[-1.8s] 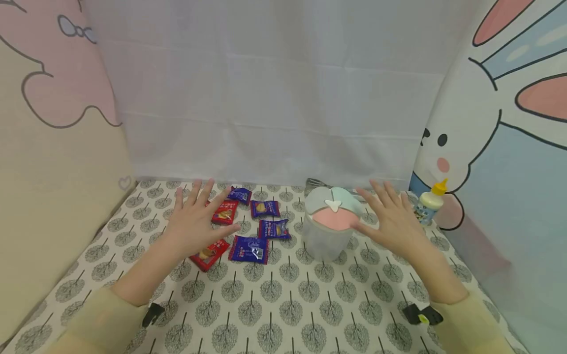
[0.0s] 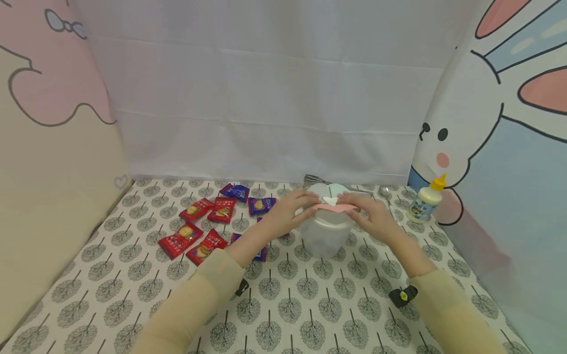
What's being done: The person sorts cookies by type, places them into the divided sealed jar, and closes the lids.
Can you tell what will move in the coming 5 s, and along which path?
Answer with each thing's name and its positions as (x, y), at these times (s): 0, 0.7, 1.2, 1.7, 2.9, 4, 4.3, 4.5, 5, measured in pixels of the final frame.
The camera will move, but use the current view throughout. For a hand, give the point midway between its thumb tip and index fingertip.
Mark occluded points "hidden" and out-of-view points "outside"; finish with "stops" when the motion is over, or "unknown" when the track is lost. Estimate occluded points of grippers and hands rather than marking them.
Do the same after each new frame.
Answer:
blue cookie packet: (259, 254) (259, 254) (259, 254) (259, 254) (249, 229) (320, 205) (327, 207) stops
left hand: (317, 207) (317, 194) (290, 212) (242, 233) (244, 218) (312, 192) (323, 194) (322, 196) (317, 203)

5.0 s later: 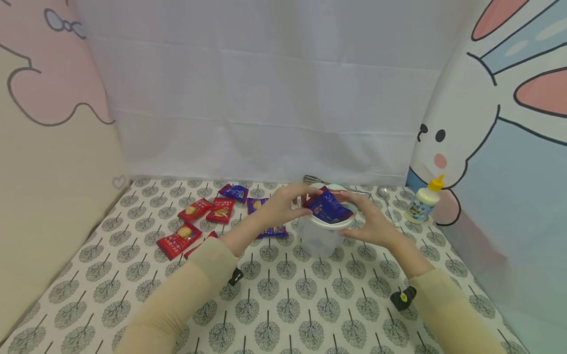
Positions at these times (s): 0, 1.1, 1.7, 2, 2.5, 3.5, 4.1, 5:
blue cookie packet: (329, 207) (326, 217) (321, 241) stops
blue cookie packet: (275, 231) (275, 231) (275, 231) (275, 231) (271, 227) (276, 211) (306, 201) (328, 208)
left hand: (316, 203) (322, 224) (310, 217) (282, 206) (269, 220) (272, 204) (296, 189) (325, 203)

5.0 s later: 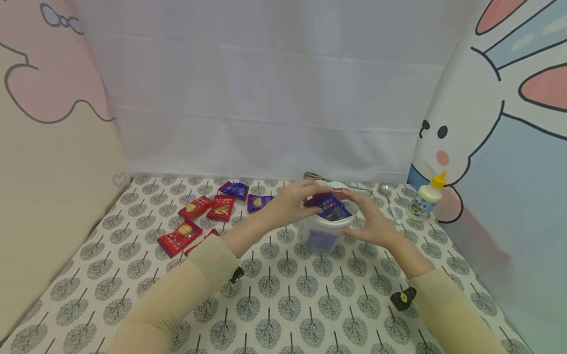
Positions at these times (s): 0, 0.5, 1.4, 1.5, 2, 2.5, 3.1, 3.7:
blue cookie packet: (329, 206) (332, 211) (332, 211) (331, 211) (332, 215) (327, 220) hidden hidden
left hand: (326, 201) (325, 219) (324, 218) (324, 219) (326, 225) (327, 223) (315, 216) (270, 191)

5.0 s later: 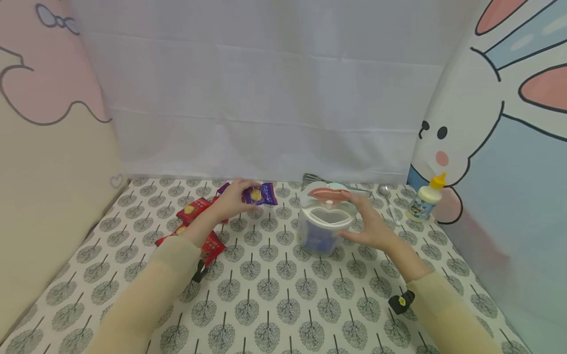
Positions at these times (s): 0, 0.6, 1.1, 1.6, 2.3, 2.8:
blue cookie packet: (260, 195) (284, 189) (316, 199) (321, 199) (326, 208) (327, 215)
left hand: (259, 196) (275, 189) (311, 194) (315, 195) (319, 207) (320, 225)

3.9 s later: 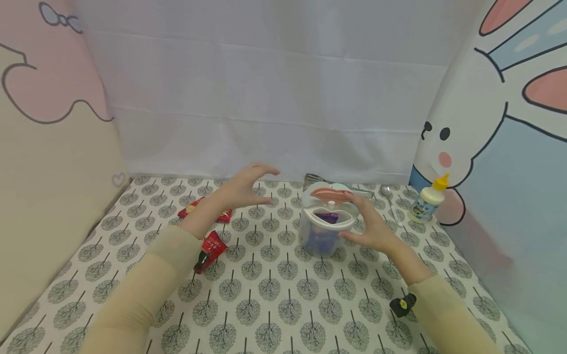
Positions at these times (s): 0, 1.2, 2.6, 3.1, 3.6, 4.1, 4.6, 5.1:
blue cookie packet: hidden (242, 201) (274, 193) (314, 197) (333, 208) (337, 211) stops
left hand: (274, 188) (244, 201) (276, 188) (313, 196) (331, 200) (334, 202) (326, 206) (327, 210)

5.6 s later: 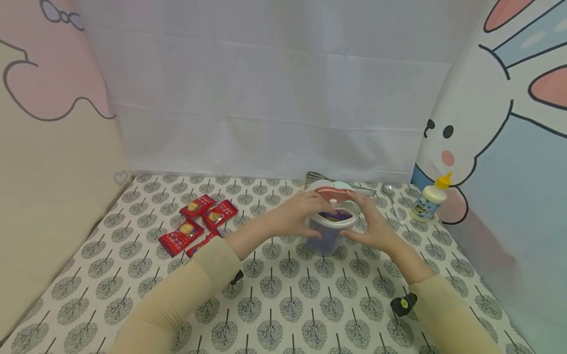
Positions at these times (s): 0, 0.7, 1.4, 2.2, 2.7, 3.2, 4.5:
left hand: (326, 226) (316, 203) (313, 222) (310, 206) (309, 205) (305, 215) (310, 199)

